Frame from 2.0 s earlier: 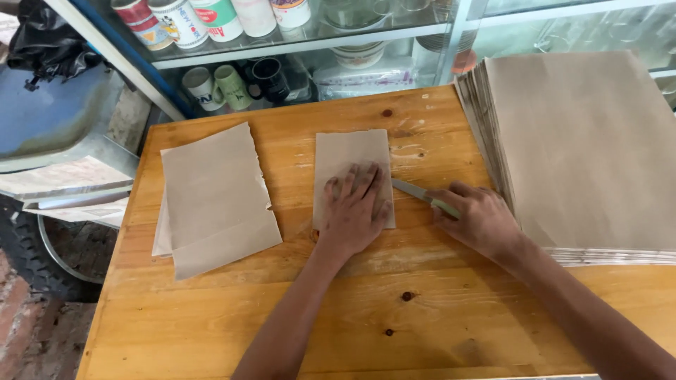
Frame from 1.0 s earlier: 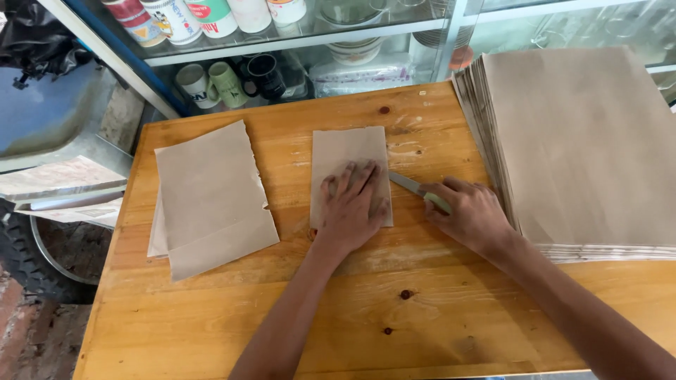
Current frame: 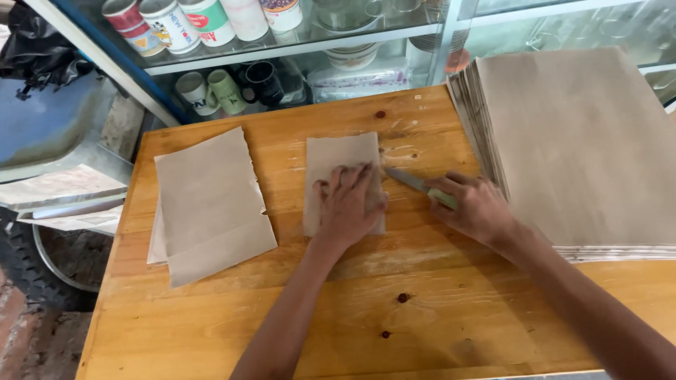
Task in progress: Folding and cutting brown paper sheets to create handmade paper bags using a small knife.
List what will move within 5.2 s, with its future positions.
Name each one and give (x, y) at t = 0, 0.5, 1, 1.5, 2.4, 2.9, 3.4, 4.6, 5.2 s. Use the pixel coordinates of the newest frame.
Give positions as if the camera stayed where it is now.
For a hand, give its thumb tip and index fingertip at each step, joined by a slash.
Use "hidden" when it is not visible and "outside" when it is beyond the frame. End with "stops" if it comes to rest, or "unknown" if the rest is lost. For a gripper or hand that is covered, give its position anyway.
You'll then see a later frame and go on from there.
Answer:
small knife with pale green handle: (433, 193) (428, 193) (417, 201) (395, 187) (417, 200) (416, 200) (417, 199) (402, 182) (404, 176)
left hand: (384, 201)/(371, 165) (377, 204)/(361, 174) (365, 202)/(360, 175) (375, 191)/(369, 166) (377, 198)/(367, 165) (364, 191)/(364, 168) (370, 196)/(364, 167) (376, 183)/(359, 159) (374, 182)/(360, 155)
right hand: (429, 199)/(424, 189) (440, 207)/(425, 193) (427, 219)/(415, 196) (396, 204)/(395, 188) (422, 217)/(412, 194) (422, 216)/(410, 195) (423, 216)/(411, 196) (406, 199)/(399, 179) (409, 191)/(400, 168)

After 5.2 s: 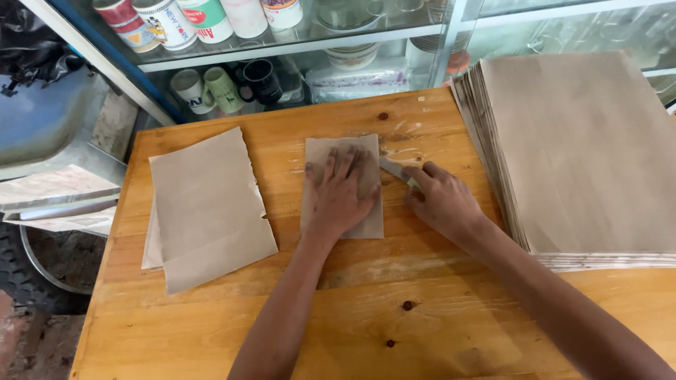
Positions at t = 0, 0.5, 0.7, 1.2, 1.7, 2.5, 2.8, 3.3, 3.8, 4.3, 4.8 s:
small knife with pale green handle: (409, 179) (394, 176) (400, 173) (393, 170) (392, 166) (398, 163) (396, 157) (432, 156) (389, 161) (414, 193) (414, 193)
small folded brown paper: (342, 187) (342, 187) (342, 187) (342, 187) (342, 187) (342, 187) (342, 187) (342, 187) (342, 187) (342, 184) (377, 162)
left hand: (379, 186)/(364, 157) (380, 191)/(367, 158) (382, 189)/(365, 160) (385, 186)/(369, 155) (380, 185)/(370, 155) (380, 186)/(369, 156) (382, 187)/(370, 154) (377, 189)/(366, 158) (357, 180)/(363, 158) (347, 173)/(344, 147) (291, 165)/(287, 148)
right hand: (414, 195)/(405, 172) (404, 190)/(397, 167) (407, 187)/(403, 165) (403, 179)/(395, 160) (402, 174)/(394, 155) (415, 170)/(407, 151) (407, 165)/(399, 146) (444, 154)/(440, 141) (407, 164)/(408, 160) (363, 163)/(377, 163) (423, 143)/(414, 139)

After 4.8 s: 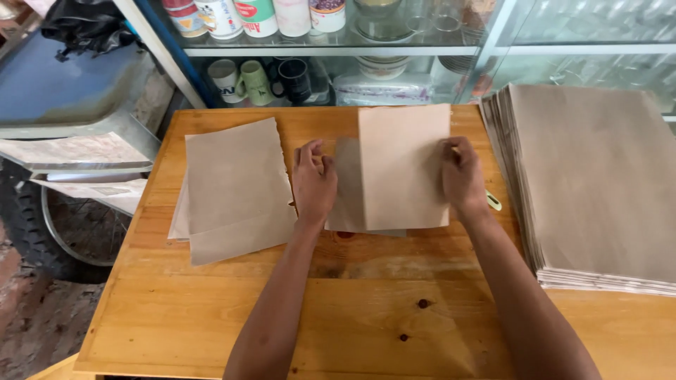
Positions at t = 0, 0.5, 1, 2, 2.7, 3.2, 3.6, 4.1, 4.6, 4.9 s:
small folded brown paper: (404, 169) (394, 183) (383, 191) (390, 159) (362, 178) (339, 172) (229, 200) (219, 212) (225, 198) (225, 198)
brown paper sheet with ragged edge: (240, 190) (240, 190) (240, 190) (240, 190) (241, 191) (147, 106) (39, 104) (126, 137) (191, 136) (280, 139)
left hand: (324, 161)/(322, 145) (354, 178)/(339, 173) (369, 186)/(345, 172) (303, 145)/(307, 140) (224, 199)/(191, 198) (115, 118)/(121, 117) outside (58, 118)/outside (128, 110)/(85, 70) (181, 105)/(213, 77)
right hand: (451, 155)/(441, 151) (412, 173)/(427, 163) (400, 185)/(416, 178) (400, 159)/(403, 159) (372, 166)/(378, 161) (349, 164)/(351, 159) (254, 166)/(254, 166) (253, 179)/(243, 185) (263, 193)/(272, 194) (387, 113)/(378, 113)

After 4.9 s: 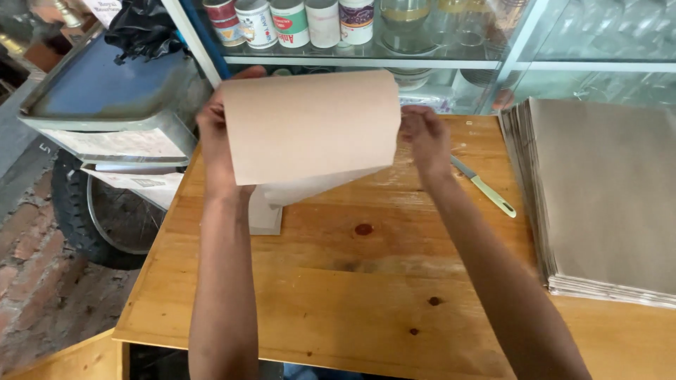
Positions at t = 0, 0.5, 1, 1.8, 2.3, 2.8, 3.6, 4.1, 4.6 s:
brown paper sheet with ragged edge: (312, 132) (399, 181) (414, 186) (427, 185) (422, 201) (414, 219) (414, 225) stops
left hand: (232, 96)/(260, 73) (365, 160)/(366, 155) (384, 169)/(375, 153) (467, 257)/(461, 245) (461, 277)/(466, 246) (362, 206)/(354, 192) (365, 208)/(366, 204) stops
right hand: (410, 114)/(401, 114) (448, 165)/(448, 156) (453, 154)/(454, 156) (472, 170)/(473, 177) (476, 201)/(460, 180) (478, 235)/(448, 223) (439, 285)/(431, 279) (430, 292)/(431, 287) (436, 295)/(432, 291)

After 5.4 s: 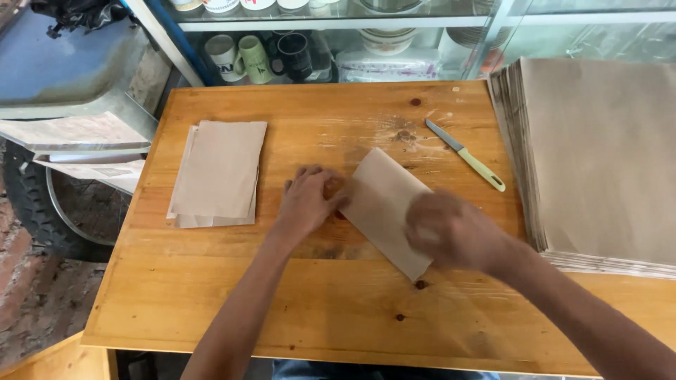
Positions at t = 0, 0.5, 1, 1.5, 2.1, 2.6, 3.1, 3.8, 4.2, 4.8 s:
brown paper sheet with ragged edge: (393, 210) (399, 213) (377, 173) (381, 161) (378, 155) (376, 166) (376, 184) (381, 186) stops
left hand: (348, 199)/(343, 182) (344, 196)/(340, 172) (367, 149)/(364, 156) (362, 149)/(352, 106) (330, 133)/(329, 135) (326, 135)/(325, 132) (326, 150)/(329, 146) (330, 154)/(330, 149) (325, 154)/(329, 150) (331, 155)/(326, 144)
right hand: (406, 235)/(408, 227) (373, 166)/(395, 173) (418, 132)/(415, 131) (422, 121)/(424, 118) (434, 119)/(436, 121) (427, 129)/(426, 128) (422, 149)/(425, 146) (428, 145)/(429, 146) (426, 147)/(427, 147) (432, 146)/(431, 146)

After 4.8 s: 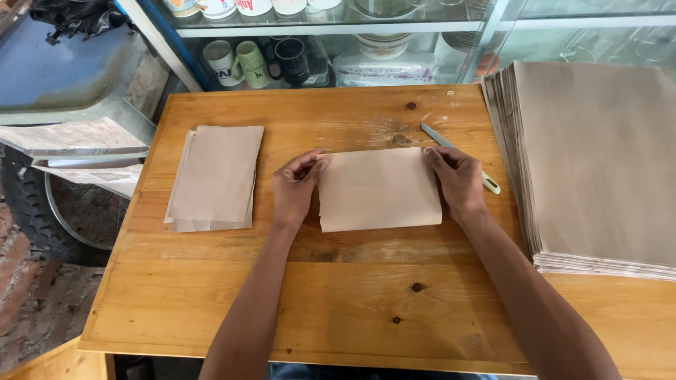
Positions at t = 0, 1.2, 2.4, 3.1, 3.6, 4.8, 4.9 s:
left hand: (327, 161)/(321, 150) (320, 158)/(322, 154) (322, 172)/(330, 171) (340, 170)/(342, 172) (392, 187)/(358, 173) (379, 193)/(353, 166) (378, 194)/(351, 166)
right hand: (426, 151)/(426, 151) (423, 151)/(423, 150) (409, 153)/(412, 148) (408, 155)/(413, 150) (379, 154)/(395, 162) (411, 219)/(418, 175) (381, 232)/(383, 192)

